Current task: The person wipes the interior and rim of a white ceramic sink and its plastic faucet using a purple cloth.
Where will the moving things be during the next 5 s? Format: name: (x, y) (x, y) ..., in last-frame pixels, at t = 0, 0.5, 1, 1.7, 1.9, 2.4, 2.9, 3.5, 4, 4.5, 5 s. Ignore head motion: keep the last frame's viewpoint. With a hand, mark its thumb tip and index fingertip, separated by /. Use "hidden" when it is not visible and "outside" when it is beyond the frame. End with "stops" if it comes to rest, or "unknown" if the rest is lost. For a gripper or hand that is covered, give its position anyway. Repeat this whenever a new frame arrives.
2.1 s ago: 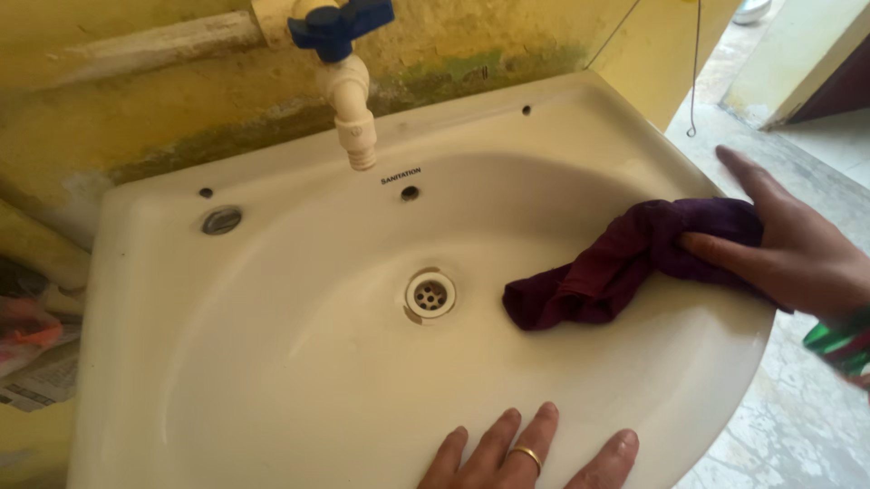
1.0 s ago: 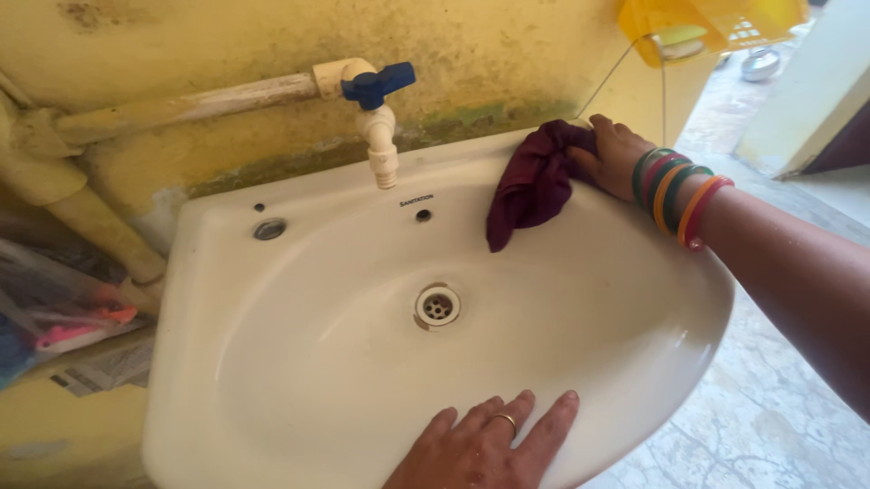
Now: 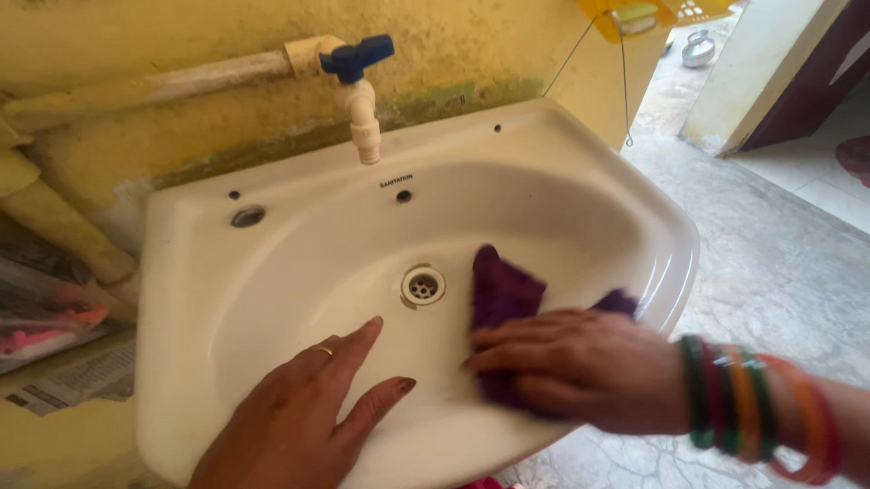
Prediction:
purple cloth: (514, 315) (489, 334) (488, 290) (345, 378) (457, 330) (479, 263) (404, 301) (504, 278) (402, 278) (405, 341) (491, 314)
left hand: (395, 388)/(362, 331) (371, 382)/(351, 336) (365, 361)/(340, 329) (350, 371)/(337, 332) (364, 370)/(346, 334) (368, 378)/(348, 338) (351, 365)/(339, 339) (377, 379)/(354, 349) (369, 381)/(348, 351) (354, 373)/(323, 333) (365, 374)/(330, 332)
right hand: (527, 385)/(482, 359) (552, 382)/(519, 365) (525, 348)/(513, 339) (374, 470)/(350, 449) (510, 370)/(493, 372) (519, 340)/(500, 279) (390, 413)/(386, 338) (535, 312)/(494, 242) (442, 308)/(420, 257) (337, 435)/(307, 417) (508, 349)/(488, 334)

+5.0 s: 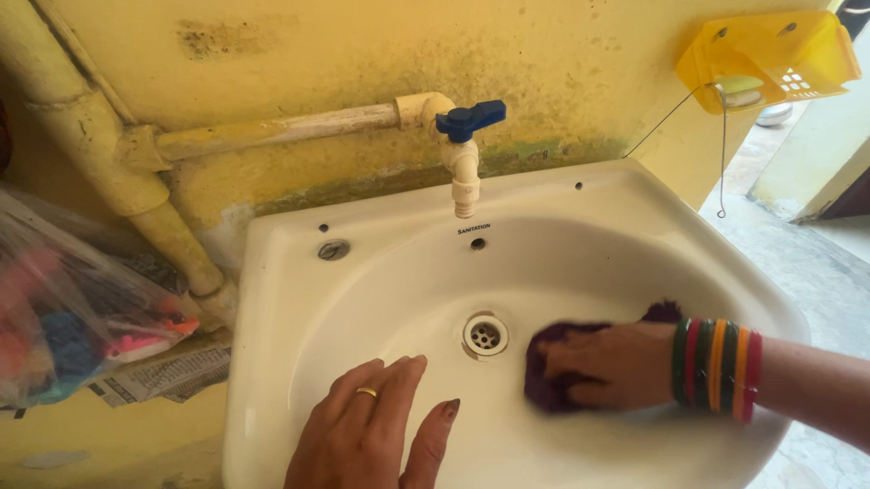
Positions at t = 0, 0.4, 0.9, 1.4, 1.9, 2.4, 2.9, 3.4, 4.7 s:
purple cloth: (560, 360) (497, 320) (412, 373) (550, 410) (523, 310) (418, 336) (473, 364) (497, 343) (529, 274)
left hand: (444, 412)/(411, 363) (432, 399)/(410, 358) (428, 397)/(396, 350) (438, 410)/(402, 355) (447, 403)/(414, 364) (437, 390)/(410, 353) (461, 394)/(421, 299) (496, 354)/(463, 293) (532, 296)/(506, 219)
right hand: (578, 400)/(553, 379) (484, 386)/(471, 327) (371, 455)/(342, 403) (571, 444)/(528, 437) (528, 361)/(496, 325) (398, 444)/(361, 387) (506, 341)/(440, 299) (577, 315)/(565, 308) (554, 285)/(537, 265)

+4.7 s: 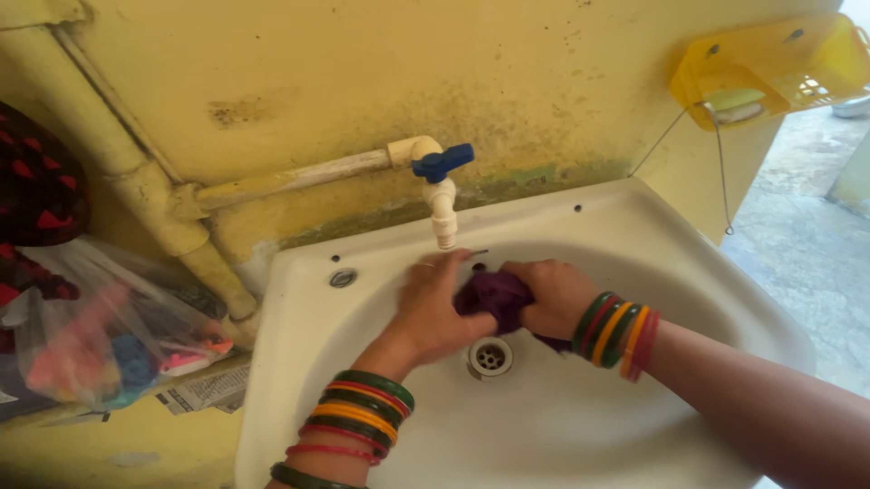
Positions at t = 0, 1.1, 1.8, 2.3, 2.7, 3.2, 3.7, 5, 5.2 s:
purple cloth: (495, 299) hidden hidden (502, 305) (500, 299) (498, 300) (501, 293) (496, 368) (496, 388)
left hand: (491, 320)/(469, 250) (482, 342)/(540, 267) (486, 310)/(486, 307) (483, 316)/(490, 305) (487, 312)/(488, 305) (492, 314)/(492, 309) (516, 327)/(512, 309) (458, 361)/(466, 342) (457, 369)/(466, 354)
right hand: (522, 309)/(508, 290) (520, 334)/(531, 329) (487, 351)/(507, 336) (498, 312)/(506, 299) (511, 307)/(509, 288) (512, 307)/(508, 287) (515, 310)/(510, 264) (510, 374)/(498, 343) (497, 396)/(491, 355)

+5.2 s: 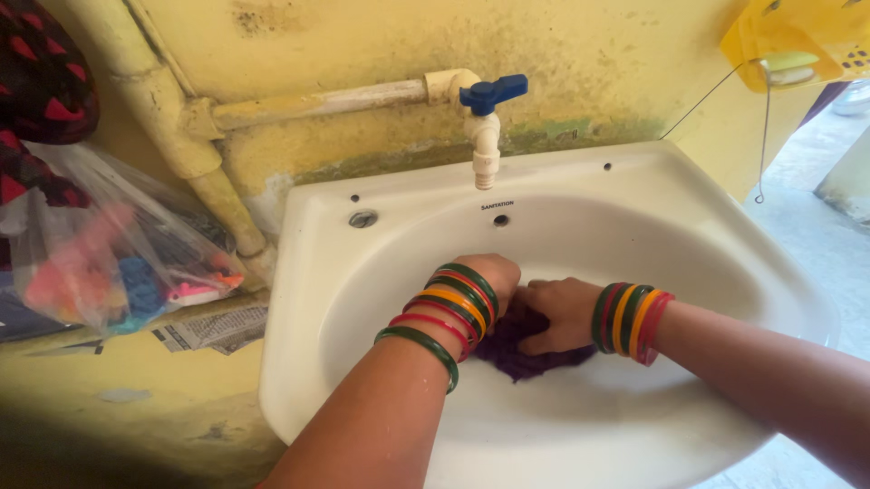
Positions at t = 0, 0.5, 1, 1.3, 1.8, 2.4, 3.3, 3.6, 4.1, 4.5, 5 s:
purple cloth: (523, 342) (519, 332) (486, 307) (492, 387) (595, 173) (499, 187) (527, 183) (593, 191) (667, 192) (608, 165) (501, 182)
left hand: (486, 321)/(493, 308) (492, 320)/(499, 304) (503, 264)/(494, 233) (492, 233)/(488, 212) (462, 184)/(459, 171) (451, 179)/(448, 169) (495, 195)/(478, 173) (495, 220)/(471, 182) (489, 227)/(464, 195) (402, 324)/(346, 231) (358, 305)/(292, 234)
right hand: (525, 350)/(517, 311) (535, 311)/(532, 307) (502, 366)/(491, 315) (534, 424)/(519, 393) (618, 222)/(621, 175) (453, 269)/(473, 194) (521, 228)/(508, 205) (593, 222)/(615, 181) (625, 231)/(676, 181) (564, 208)/(599, 138) (501, 234)/(469, 174)

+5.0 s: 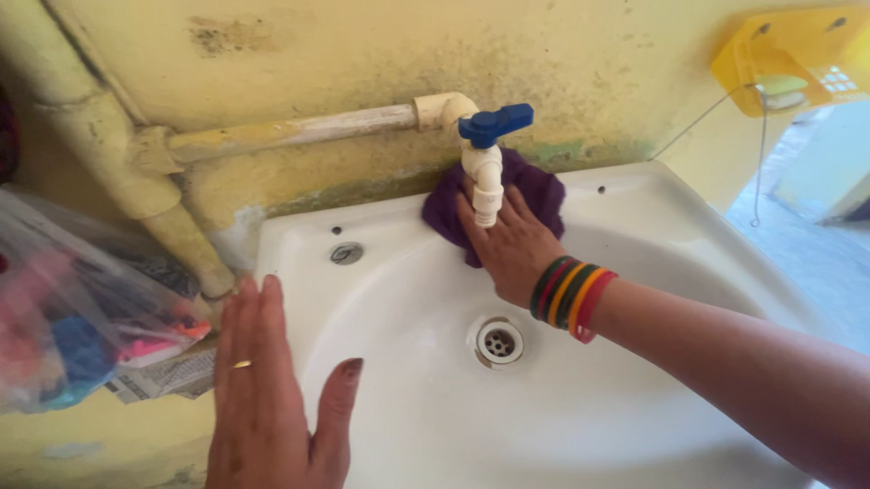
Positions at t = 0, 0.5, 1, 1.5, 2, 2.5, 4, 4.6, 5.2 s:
purple cloth: (500, 201) (347, 244) (309, 299) (417, 456) (762, 420) (730, 411) (703, 410) outside (706, 339)
left hand: (357, 367)/(273, 285) (294, 351)/(254, 284) (242, 385)/(233, 317) (295, 364)/(313, 322) (350, 368)/(342, 338) (383, 385)/(363, 362) (381, 372)/(362, 365) (384, 390)/(369, 370) (390, 399)/(367, 362)
right hand: (501, 256)/(465, 193) (292, 298)/(295, 223) (259, 354)/(229, 320) outside (758, 481)/(705, 456) outside/(649, 441) (684, 409)/(649, 393) outside (702, 341)/(665, 319)

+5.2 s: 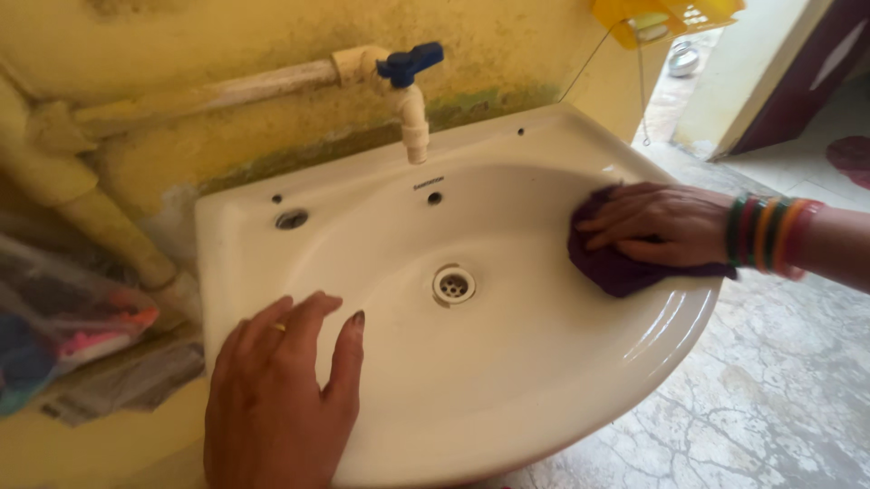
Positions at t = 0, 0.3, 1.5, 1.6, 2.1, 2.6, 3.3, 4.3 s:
purple cloth: (623, 247) (572, 280) (453, 237) (489, 223) (523, 339) (312, 342) (390, 214) (552, 309)
left hand: (357, 325)/(331, 302) (355, 318)/(327, 297) (352, 319)/(331, 305) (354, 325)/(329, 306) (336, 326)/(317, 308) (305, 312)/(259, 269) (318, 308)/(293, 281) (321, 315)/(292, 283)
right hand: (620, 249)/(590, 240) (577, 305)/(535, 296) (467, 271)/(435, 248) (499, 256)/(462, 235) (551, 370)/(522, 363) (350, 390)/(294, 370) (397, 236)/(368, 195) (600, 331)/(596, 321)

